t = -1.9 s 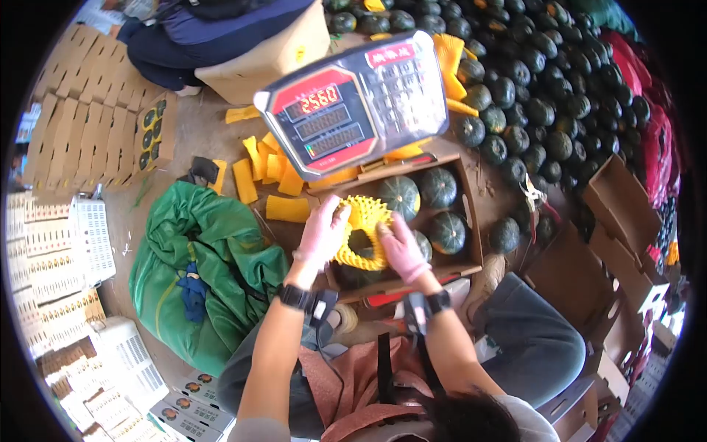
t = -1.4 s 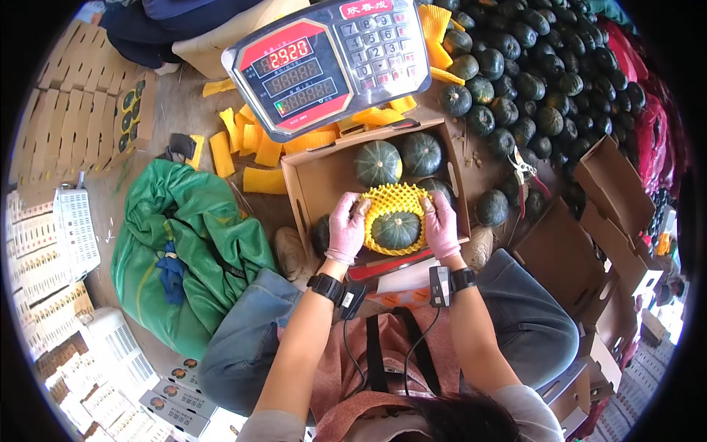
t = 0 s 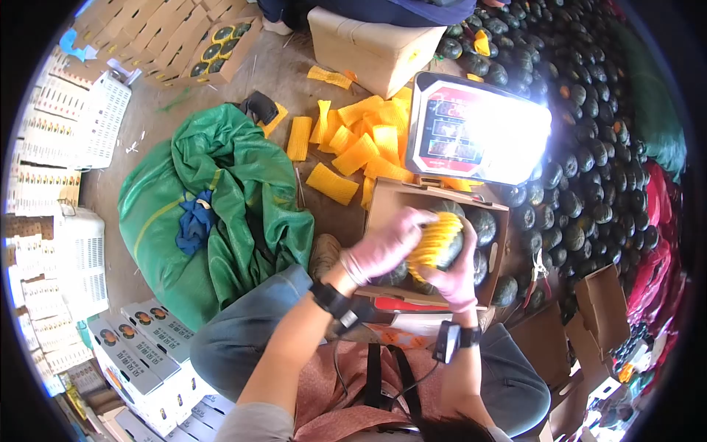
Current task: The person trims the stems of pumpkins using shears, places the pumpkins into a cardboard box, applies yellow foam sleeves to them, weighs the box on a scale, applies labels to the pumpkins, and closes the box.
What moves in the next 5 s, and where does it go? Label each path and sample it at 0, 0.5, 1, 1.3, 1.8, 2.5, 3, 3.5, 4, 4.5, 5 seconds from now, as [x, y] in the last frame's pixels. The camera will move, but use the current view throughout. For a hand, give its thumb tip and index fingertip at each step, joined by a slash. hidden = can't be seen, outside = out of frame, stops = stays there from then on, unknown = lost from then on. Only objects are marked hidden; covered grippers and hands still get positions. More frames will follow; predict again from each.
dark green pumpkin: [442, 241] [392, 210] [399, 213] stops
dark green pumpkin: [387, 269] [387, 269] [387, 269] [387, 269] [387, 269] [387, 269] [387, 269] [387, 269] [387, 269] [440, 279] [434, 272]
yellow foam net sleeve: [434, 243] [384, 207] [399, 213] stops
yellow foam net sleeve: [333, 183] [333, 183] [329, 190] [356, 193] [424, 313] [413, 387] [422, 391] [416, 341] [391, 265] [442, 276] [435, 270]
left hand: [415, 221]/[427, 211] [349, 193]/[335, 181] [340, 202]/[337, 195] [355, 187]/[346, 183] [435, 344]/[422, 323] [407, 403]/[421, 385] [423, 418]/[427, 407] [411, 341]/[413, 338] [403, 246]/[397, 244] [444, 254]/[442, 247] [434, 235]/[433, 236]
right hand: [421, 264]/[456, 214] [375, 225]/[391, 185] [385, 255]/[399, 219] [424, 267]/[431, 254] [430, 323]/[453, 317] [433, 411]/[421, 395] [428, 399]/[434, 390] [459, 340]/[448, 330] [407, 281]/[406, 272] [477, 271]/[481, 263] [481, 256]/[480, 255]

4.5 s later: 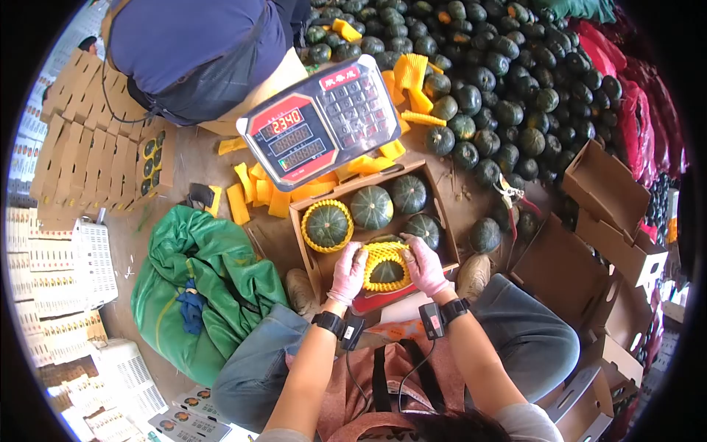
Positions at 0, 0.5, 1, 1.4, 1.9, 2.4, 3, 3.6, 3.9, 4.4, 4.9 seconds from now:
dark green pumpkin: [386, 269] [385, 263] [383, 264] [341, 281] [349, 275] [341, 270] stops
dark green pumpkin: [389, 260] [389, 260] [389, 260] [389, 260] [389, 260] [381, 256] [362, 240] [369, 247] [342, 212] stops
yellow foam net sleeve: [386, 265] [385, 261] [383, 262] [342, 284] [349, 273] [341, 269] stops
yellow foam net sleeve: hidden hidden hidden [275, 198] [275, 198] [275, 198] [241, 208] [238, 309] [303, 295] [314, 321] [328, 357]
left hand: [364, 249]/[361, 243] [357, 234]/[358, 235] [379, 294]/[364, 243] [321, 315]/[313, 259] [323, 279]/[323, 261] [291, 193]/[275, 191] [244, 211]/[237, 210] [236, 333]/[228, 322] [289, 311]/[281, 312] [325, 340]/[306, 340] [291, 365]/[310, 349]
right hand: [404, 248]/[405, 238] [410, 229]/[410, 229] [409, 267]/[406, 252] [366, 270]/[375, 256] [349, 277]/[358, 258] [367, 267]/[360, 232] [344, 227]/[355, 198] [358, 254]/[377, 221] [357, 220]/[371, 208] [338, 322]/[345, 309] [348, 356]/[333, 342]

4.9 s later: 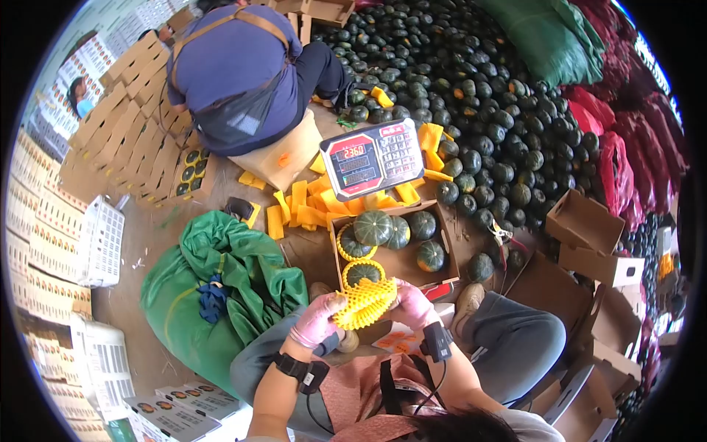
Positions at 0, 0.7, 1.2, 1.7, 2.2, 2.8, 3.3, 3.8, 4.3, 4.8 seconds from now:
dark green pumpkin: [373, 228] [373, 228] [373, 228] [373, 228] [392, 228] [397, 226] [398, 227] [422, 248] [397, 262] [393, 264]
yellow foam net sleeve: [366, 304] [372, 319] [392, 270] [387, 227] [392, 227] [397, 223] [398, 223] [419, 248] [391, 262] [390, 265]
left hand: [343, 295]/[357, 287] [362, 317]/[371, 308] [373, 269]/[379, 271] [369, 214]/[368, 215] [372, 207]/[371, 211] [406, 239]/[395, 201] [405, 243]/[391, 200] [418, 261]/[403, 233] [383, 278]/[375, 253] [376, 280]/[368, 254]
right hand: [382, 303]/[371, 290] [376, 308]/[372, 302] [423, 232]/[417, 236] [405, 210]/[406, 207] [411, 199]/[413, 198] [417, 230]/[412, 210] [419, 227]/[417, 207] [420, 236]/[427, 230] [392, 272]/[397, 233] [381, 278]/[389, 241]

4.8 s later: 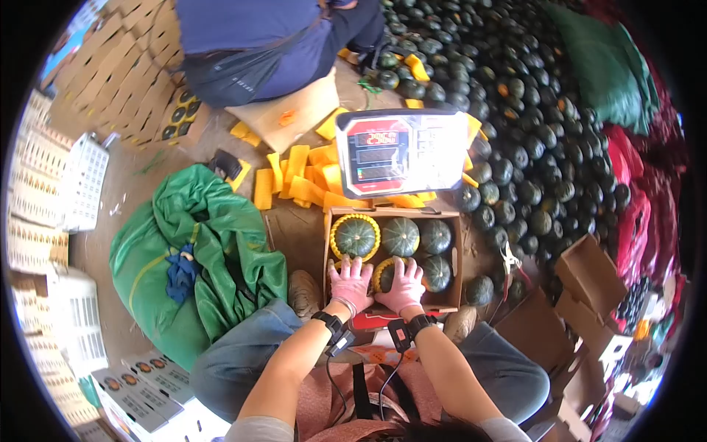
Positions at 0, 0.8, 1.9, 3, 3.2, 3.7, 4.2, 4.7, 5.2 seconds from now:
dark green pumpkin: [400, 236] [401, 243] hidden [380, 289] [380, 289] [380, 289] [380, 289] [396, 284] [399, 281]
yellow foam net sleeve: hidden [335, 206] [384, 348] [399, 377] [391, 397] [393, 376] [399, 284] [404, 275] [406, 278]
left hand: [372, 295]/[369, 262] [336, 200]/[328, 191] [379, 368]/[363, 363] [390, 382]/[392, 373] [377, 412]/[397, 399] [380, 384]/[385, 374] [388, 272]/[383, 266] [392, 248]/[386, 249] [402, 284]/[401, 256]
right hand: [378, 295]/[398, 253] [382, 246]/[389, 209] [402, 353]/[422, 341] [408, 395]/[403, 379] [405, 394]/[402, 385] [443, 358]/[426, 358] [424, 271]/[425, 268] [432, 254]/[432, 255] [434, 287]/[432, 267]

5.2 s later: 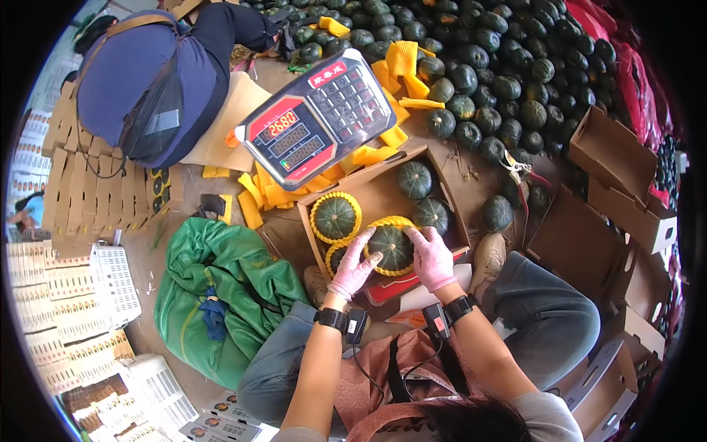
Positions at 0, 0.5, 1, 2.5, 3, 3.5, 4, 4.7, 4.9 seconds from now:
dark green pumpkin: [390, 248] [398, 205] [382, 203] [377, 200] stops
dark green pumpkin: [414, 179] [414, 179] [414, 179] [414, 179] [422, 184] [416, 172] [355, 202] stops
yellow foam net sleeve: [390, 245] [390, 205] [375, 202] stops
yellow foam net sleeve: hidden hidden hidden [388, 157] [639, 139] [498, 167] [471, 245] [420, 316] [417, 337]
left hand: [382, 255]/[372, 227] [374, 266]/[358, 207] [349, 228]/[341, 203] [347, 225]/[339, 201] [434, 196]/[424, 165] [441, 182]/[408, 148] [469, 265]/[453, 255] [398, 328]/[411, 299] [387, 338]/[402, 308]
right hand: [418, 245]/[406, 226] [370, 227]/[395, 181] [369, 228]/[350, 195] [401, 138]/[399, 131] [599, 168]/[610, 163] [509, 201]/[511, 194] [445, 250]/[454, 263] [444, 309]/[456, 287] [446, 316]/[443, 311]

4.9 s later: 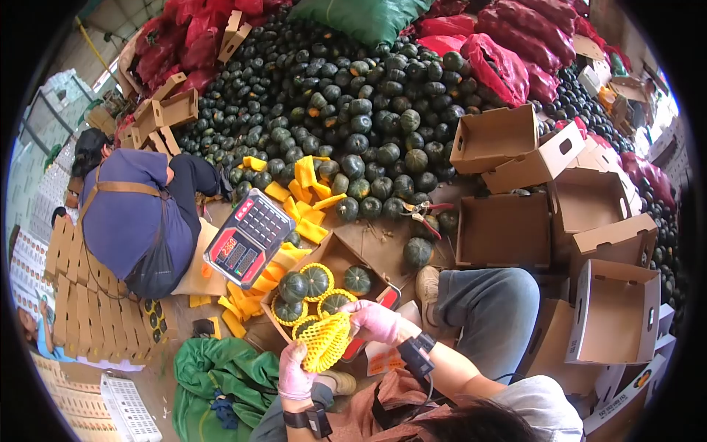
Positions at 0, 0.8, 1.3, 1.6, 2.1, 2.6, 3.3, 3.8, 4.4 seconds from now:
dark green pumpkin: [293, 287] [293, 287] [293, 287] [293, 287] [302, 286] [302, 285] [323, 257] [336, 262] [341, 263]
yellow foam net sleeve: [326, 341] [341, 371] [291, 304] [302, 290] [307, 287] [307, 286] [325, 258] [337, 263] [342, 263]
left hand: [296, 340]/[309, 326] [312, 382]/[321, 359] [271, 310]/[273, 309] [279, 290]/[278, 289] [276, 283]/[273, 283] [308, 298]/[282, 273] [325, 276]/[310, 262] [325, 283]/[306, 266] [269, 295]/[269, 289]
right hand: [345, 324]/[337, 320] [345, 355]/[339, 348] [279, 282]/[283, 279] [294, 268]/[295, 264] [301, 256]/[302, 250] [312, 278]/[299, 266] [313, 273]/[308, 246] [329, 283]/[312, 264] [356, 299]/[338, 280]

